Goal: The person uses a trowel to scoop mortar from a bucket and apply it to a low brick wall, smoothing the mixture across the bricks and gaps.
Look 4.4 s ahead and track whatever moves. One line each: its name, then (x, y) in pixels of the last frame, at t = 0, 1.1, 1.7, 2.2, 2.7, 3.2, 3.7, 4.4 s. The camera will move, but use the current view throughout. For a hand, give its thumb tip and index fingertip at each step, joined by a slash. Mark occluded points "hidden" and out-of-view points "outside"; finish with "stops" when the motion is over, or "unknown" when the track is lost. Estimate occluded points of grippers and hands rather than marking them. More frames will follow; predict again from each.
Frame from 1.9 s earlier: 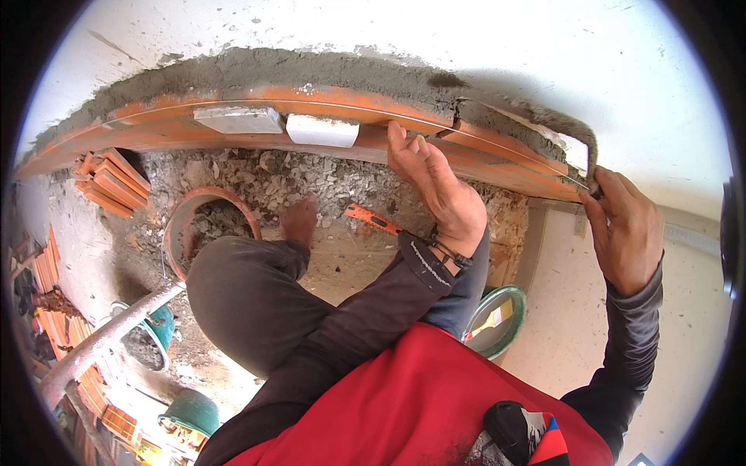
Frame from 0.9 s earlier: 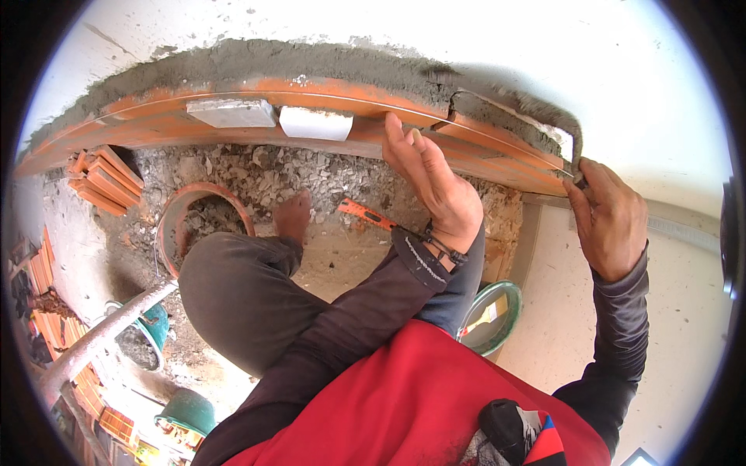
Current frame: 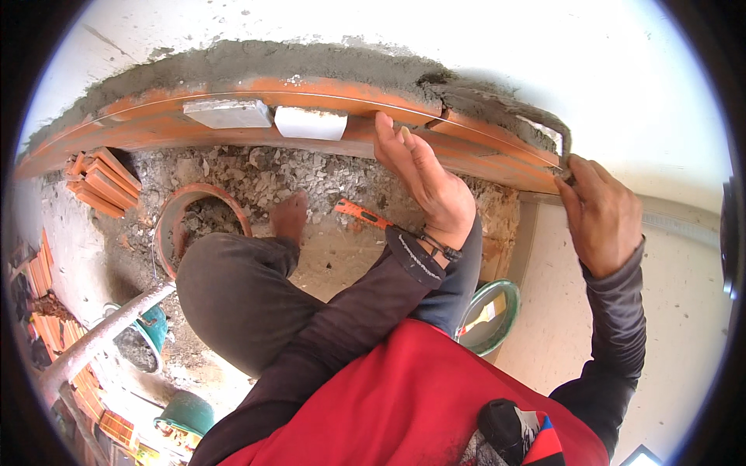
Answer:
metal trowel with wooden handle: (522, 110) (527, 110) (521, 115) (526, 94) (528, 96) (525, 98) (533, 109) (531, 106)
left hand: (408, 141)/(386, 120) (410, 143)/(387, 119) (418, 140)/(388, 114) (407, 138)/(387, 114) (406, 139)/(384, 116) (410, 137)/(366, 108) (394, 127)/(360, 105) (385, 129)/(359, 108)
right hand: (567, 181)/(574, 166) (578, 191)/(586, 174) (585, 213)/(580, 182) (616, 171)/(601, 140) (615, 172)/(604, 136) (617, 170)/(603, 141) (616, 176)/(609, 152) (613, 167)/(606, 149)

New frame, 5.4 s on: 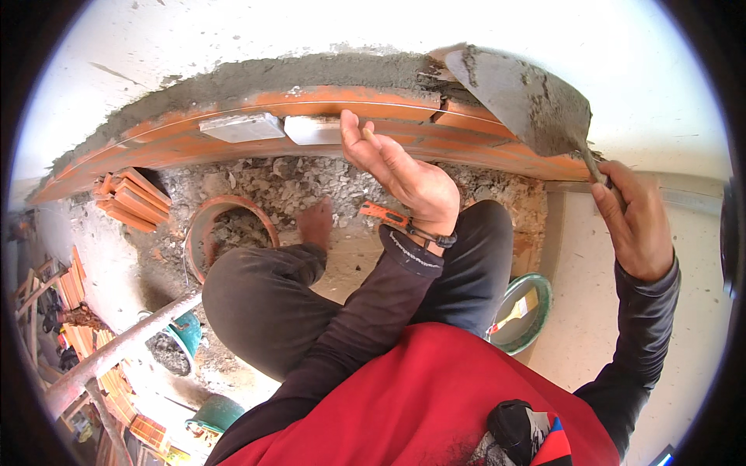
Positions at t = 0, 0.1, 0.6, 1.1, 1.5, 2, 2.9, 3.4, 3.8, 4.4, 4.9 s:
metal trowel with wooden handle: (536, 110) (530, 124) (326, 205) (308, 231) (293, 214) (318, 206) (241, 223) (246, 259) (248, 253) (367, 212) (531, 88)
left hand: (370, 144)/(346, 112) (354, 143)/(332, 111) (560, 291)/(564, 256) (172, 295)/(163, 286) (475, 281)/(470, 262) (471, 305)/(461, 284) (426, 380)/(436, 361) (446, 372)/(452, 357) (461, 368)/(467, 357) (415, 344)/(423, 322) (407, 307)/(414, 279)
right hand: (597, 187)/(604, 175) (589, 203)/(591, 193) (394, 223)/(397, 222) (335, 229)/(347, 227) (342, 230)/(330, 218) (366, 198)/(340, 193) (251, 182)/(243, 187) (246, 212)/(238, 221) (272, 220)/(257, 225) (422, 241)/(398, 218) (565, 155)/(572, 163)

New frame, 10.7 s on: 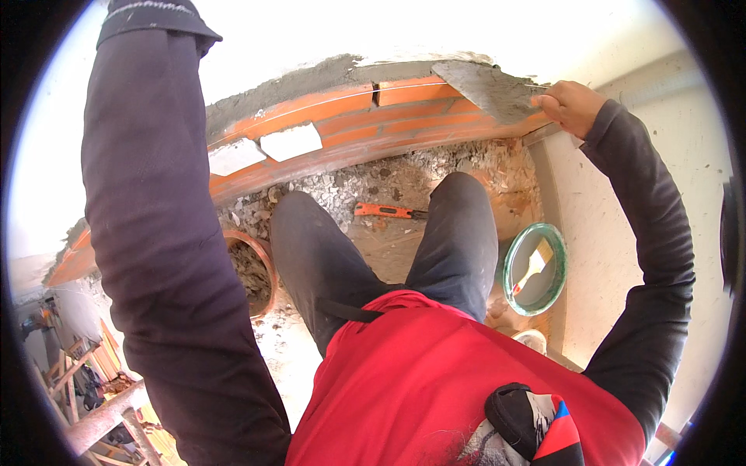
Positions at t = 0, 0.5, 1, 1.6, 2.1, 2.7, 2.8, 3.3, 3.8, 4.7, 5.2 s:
metal trowel with wooden handle: (499, 93) (489, 94) (536, 115) (525, 122) (480, 100) (540, 101) (542, 94) (508, 123) (589, 282) (507, 354) (511, 367)
right hand: (540, 98)/(556, 112) (529, 101)/(549, 111) (565, 161)/(562, 180) (536, 177)/(532, 191) (529, 135)/(533, 137) (580, 118)/(588, 130) (584, 126)/(590, 137) (537, 186)/(539, 193) (565, 333)/(557, 332) (505, 367)/(505, 374) (502, 393)/(495, 400)

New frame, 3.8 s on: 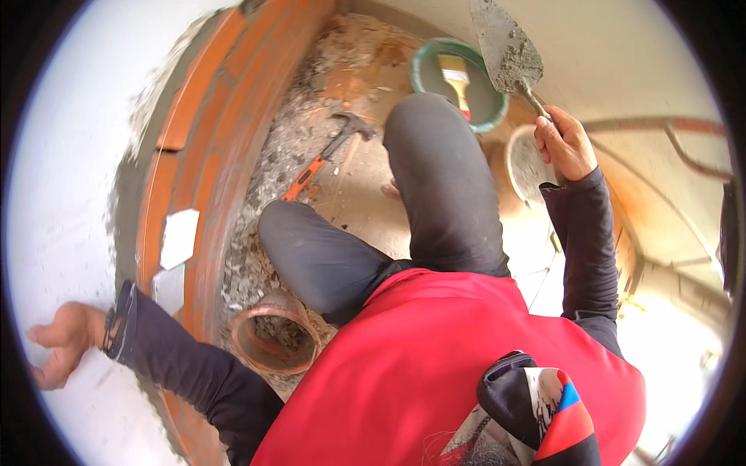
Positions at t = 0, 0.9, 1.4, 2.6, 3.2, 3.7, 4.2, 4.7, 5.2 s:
metal trowel with wooden handle: (509, 54) (522, 172) (535, 179) (194, 99) (195, 101) outside outside outside (313, 32)
right hand: (539, 116)/(531, 122) (531, 184)/(538, 188) (551, 207)/(551, 216) (229, 46)/(269, 41) (257, 63)/(256, 46) outside outside outside (343, 54)/(343, 71)

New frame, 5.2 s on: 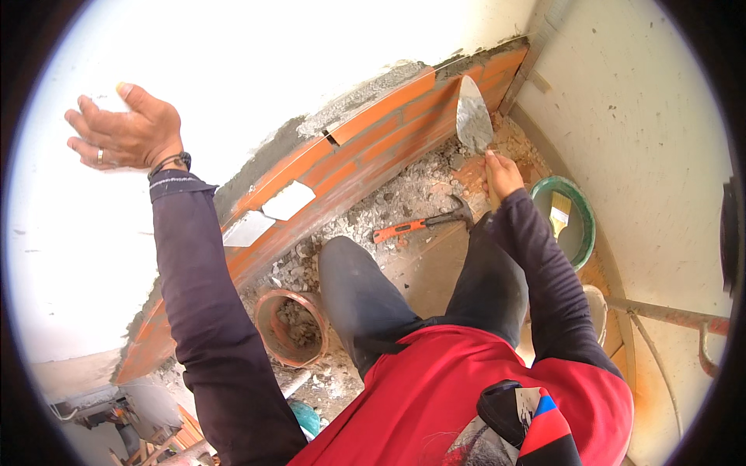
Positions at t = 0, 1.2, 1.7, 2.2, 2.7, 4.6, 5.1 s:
metal trowel with wooden handle: (473, 119) (362, 235) (287, 313) (298, 323) (311, 325) (380, 107) (407, 149)
left hand: (131, 83)/(87, 95) (157, 160)/(126, 158) (459, 384)/(439, 364) (349, 443)/(322, 429) outside unknown
right hand: (486, 150)/(479, 164) (410, 258)/(404, 241) (288, 275)/(278, 279) (278, 298)/(278, 296) (307, 289)/(305, 291) (428, 95)/(448, 95) (444, 162)/(454, 155)

